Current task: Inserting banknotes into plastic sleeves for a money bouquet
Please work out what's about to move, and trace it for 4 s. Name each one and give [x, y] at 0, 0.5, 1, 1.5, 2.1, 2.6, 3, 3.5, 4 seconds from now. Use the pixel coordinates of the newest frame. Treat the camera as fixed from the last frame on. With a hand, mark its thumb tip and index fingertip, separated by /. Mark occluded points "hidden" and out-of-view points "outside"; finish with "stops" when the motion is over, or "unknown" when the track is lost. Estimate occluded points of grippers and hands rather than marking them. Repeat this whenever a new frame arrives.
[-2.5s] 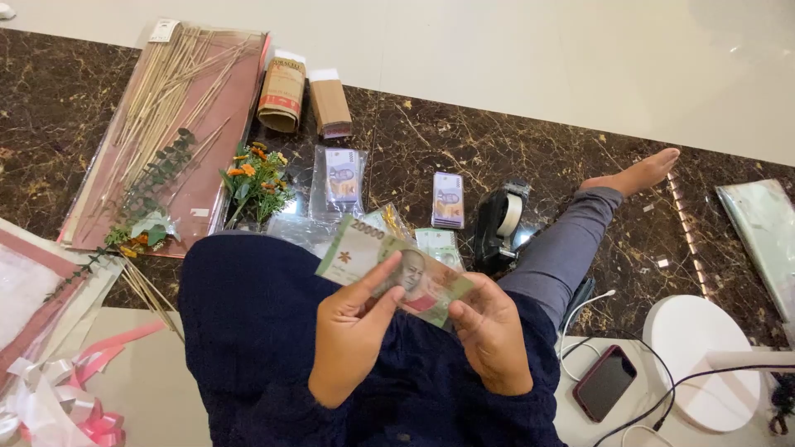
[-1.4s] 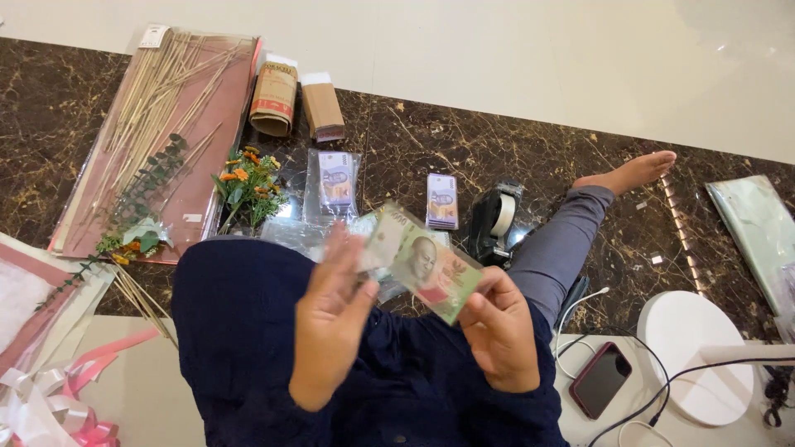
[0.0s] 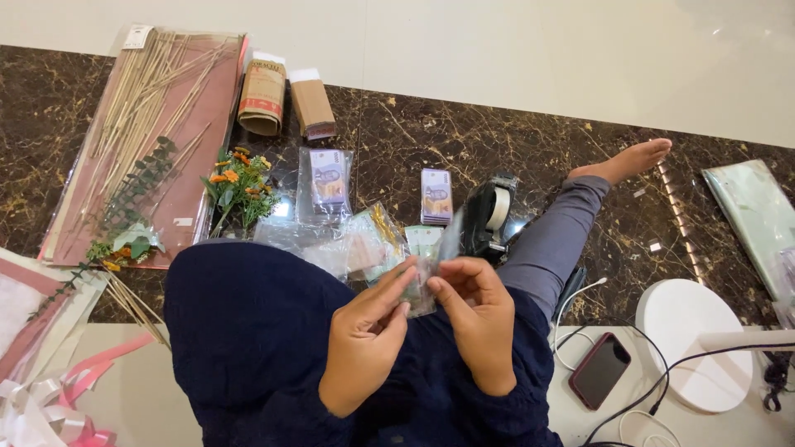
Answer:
green 20000 banknote in clear sleeve: [437, 258] [464, 256] [459, 259] [412, 259] [378, 267] [389, 279] [398, 269] [396, 263] [443, 258]
left hand: [407, 315]/[415, 269] [410, 314]/[403, 263] [407, 320]/[404, 270] [374, 291]/[367, 249] [382, 285]/[386, 257] [374, 294]/[382, 276] [365, 273]/[356, 249] [343, 262]/[342, 255] [330, 256]/[331, 251]
right hand: [434, 287]/[442, 267] [430, 294]/[413, 271] [434, 278]/[421, 264] [434, 251]/[431, 257] [397, 276]/[395, 261] [403, 292]/[402, 284] [415, 278]/[422, 275] [419, 281]/[427, 279] [444, 281]/[469, 275]

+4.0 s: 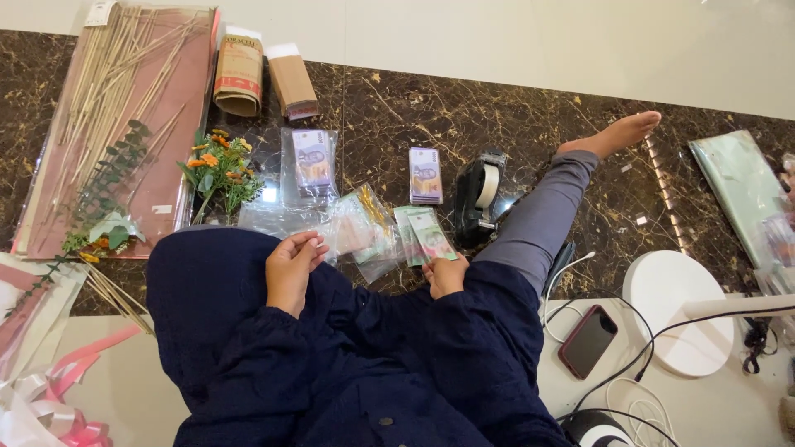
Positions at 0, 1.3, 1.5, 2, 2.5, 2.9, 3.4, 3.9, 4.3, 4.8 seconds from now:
green 20000 banknote in clear sleeve: [431, 238] [405, 227] stops
green 20000 banknote: hidden hidden hidden hidden hidden hidden [398, 252] [384, 251] [402, 259] [398, 269]
left hand: [314, 241]/[315, 235] [318, 244]/[321, 236] [318, 243]/[321, 235] [321, 248]/[325, 238] [321, 249]/[327, 240] [320, 248]/[326, 239] [337, 249]/[337, 237] [352, 255]/[346, 232] [352, 265]/[358, 253] [352, 279]/[348, 242]
right hand: [433, 261]/[458, 255] [405, 262]/[400, 253] [399, 253]/[397, 244] [387, 253]/[399, 241] [383, 251]/[386, 252] [387, 250]/[391, 248] [412, 262]/[407, 261] [433, 261]/[436, 248] [454, 263]/[458, 251] [454, 269]/[454, 258]

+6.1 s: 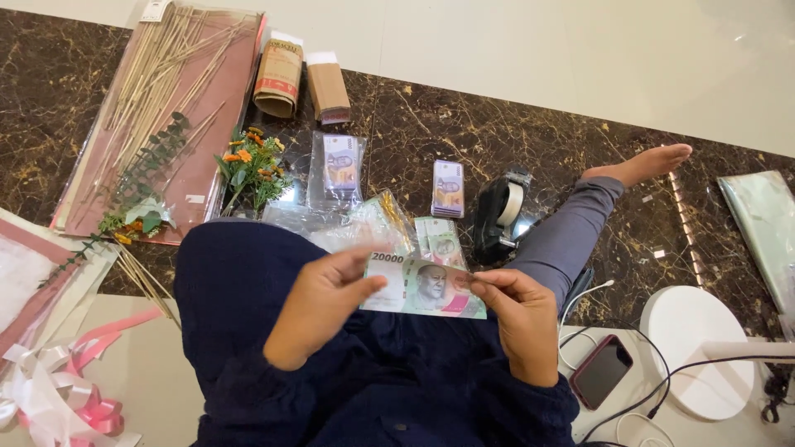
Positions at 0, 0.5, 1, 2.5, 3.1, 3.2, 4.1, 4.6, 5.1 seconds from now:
green 20000 banknote: [425, 287] [442, 266] [414, 275] [435, 255] [385, 270] [395, 259] [367, 271] [411, 238] [398, 243]
left hand: [382, 287]/[388, 249] [401, 282]/[408, 265] [362, 298]/[388, 267] [348, 271]/[354, 263] [320, 244]/[343, 223] [292, 241]/[320, 211] [337, 249]/[344, 238] [391, 275]/[384, 262] [383, 276]/[396, 259]
right hand: [478, 291]/[480, 277] [424, 288]/[417, 256] [470, 275]/[490, 234] [490, 269]/[492, 260] [427, 294]/[435, 290] [431, 291]/[439, 286] [386, 289]/[395, 274] [411, 255]/[418, 249] [401, 268]/[406, 256]

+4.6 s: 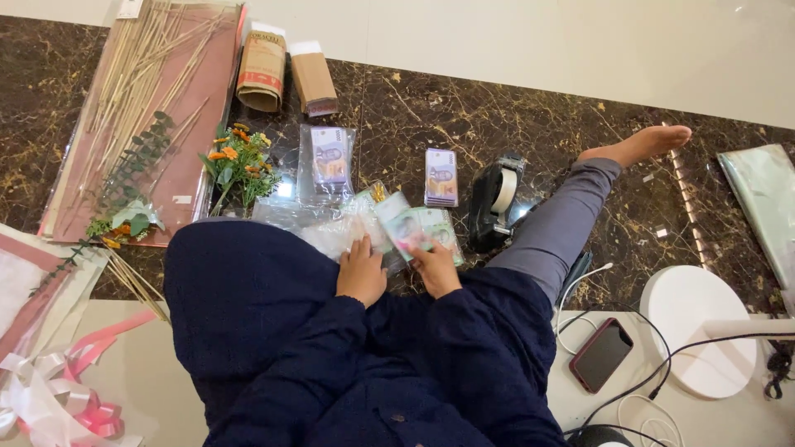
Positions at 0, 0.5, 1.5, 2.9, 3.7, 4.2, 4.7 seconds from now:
green 20000 banknote: [405, 230] [392, 235] [417, 221] [389, 227] [432, 227] [453, 217] [454, 220]
clear plastic sleeve: hidden hidden hidden [383, 263] [399, 274] [407, 301] [393, 329]
left hand: [386, 268]/[379, 254] [378, 269]/[390, 251] [359, 235]/[363, 223] [392, 250]/[386, 251] [400, 299]/[375, 232] [395, 292]/[400, 278] [393, 291]/[399, 280]
right hand: [406, 246]/[413, 240] [396, 260]/[401, 247] [417, 245]/[431, 220] [393, 255]/[392, 247] [444, 276]/[440, 274] [434, 308]/[435, 272] [433, 301]/[433, 262]

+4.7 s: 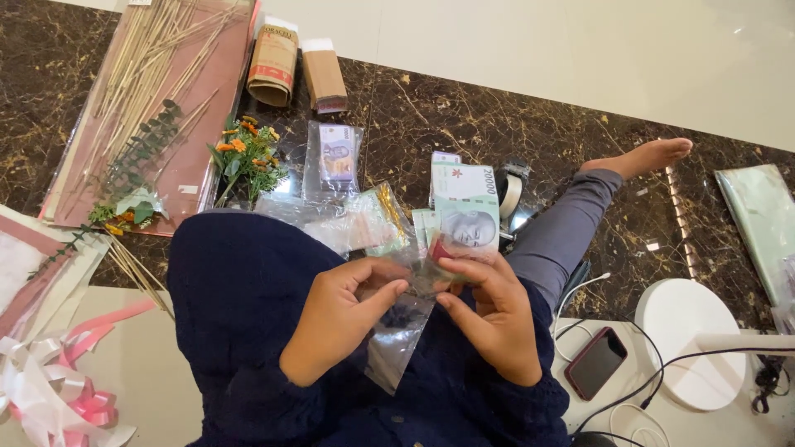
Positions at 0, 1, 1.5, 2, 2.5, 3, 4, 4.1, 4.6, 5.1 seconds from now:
green 20000 banknote: [465, 222] [445, 231] [425, 224] [437, 224] [435, 229] [414, 239] [395, 243] [403, 243] [413, 247] [403, 260]
clear plastic sleeve: [400, 329] [345, 280] [362, 293] [362, 292] [359, 275] [352, 267] [382, 274] [378, 263] [387, 257] [377, 257]
left hand: [400, 291]/[407, 280] [407, 284]/[396, 235] [403, 289]/[399, 239] [400, 290]/[395, 237] [392, 286]/[393, 240] [382, 279]/[401, 261] [382, 270]/[385, 241] [376, 269]/[378, 236] [383, 286]/[399, 268] [371, 271]/[379, 264]
right hand: [440, 302]/[442, 263] [414, 280]/[423, 263] [408, 280]/[412, 262] [417, 273]/[422, 260] [445, 264]/[439, 255] [433, 269]/[425, 252] [404, 290]/[402, 276] [395, 310]/[404, 278] [426, 305]/[420, 289] [442, 287]/[454, 246]

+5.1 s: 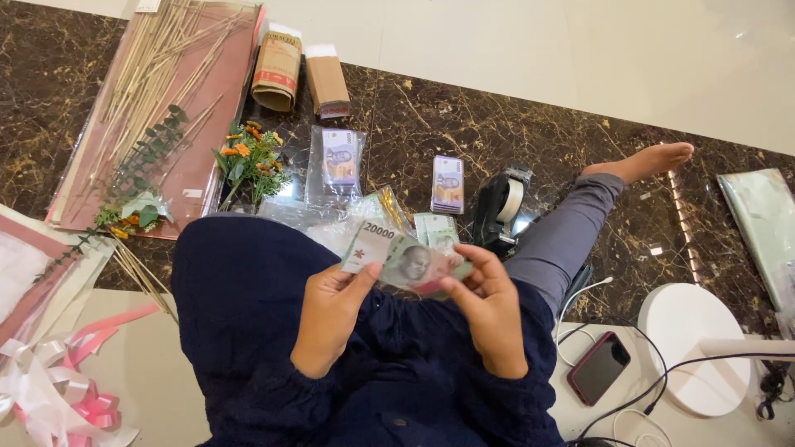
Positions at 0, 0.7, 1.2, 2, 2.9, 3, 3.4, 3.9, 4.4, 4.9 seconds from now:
green 20000 banknote: [405, 261] [409, 278] [401, 285] [404, 288] [401, 282] [401, 275] [406, 278] [421, 258] [424, 256] [432, 254]
clear plastic sleeve: [379, 258] [361, 247] [352, 253] [363, 259] [358, 257] [358, 253] [362, 250] [373, 255] [374, 261] [365, 247]
left hand: [374, 272]/[382, 265] [379, 274]/[382, 275] [363, 266]/[367, 256] [372, 274]/[379, 265] [364, 274]/[370, 260] [362, 273]/[367, 260] [370, 277]/[374, 260] [381, 280]/[362, 308] [387, 288]/[348, 307] [367, 272]/[366, 278]
right hand: [444, 288]/[456, 247] [456, 284]/[455, 272] [447, 289]/[446, 276] [463, 272]/[455, 261] [489, 262]/[478, 257] [475, 274]/[460, 248] [460, 279]/[470, 266] [481, 268]/[481, 256] [471, 278]/[473, 241] [484, 252]/[470, 250]

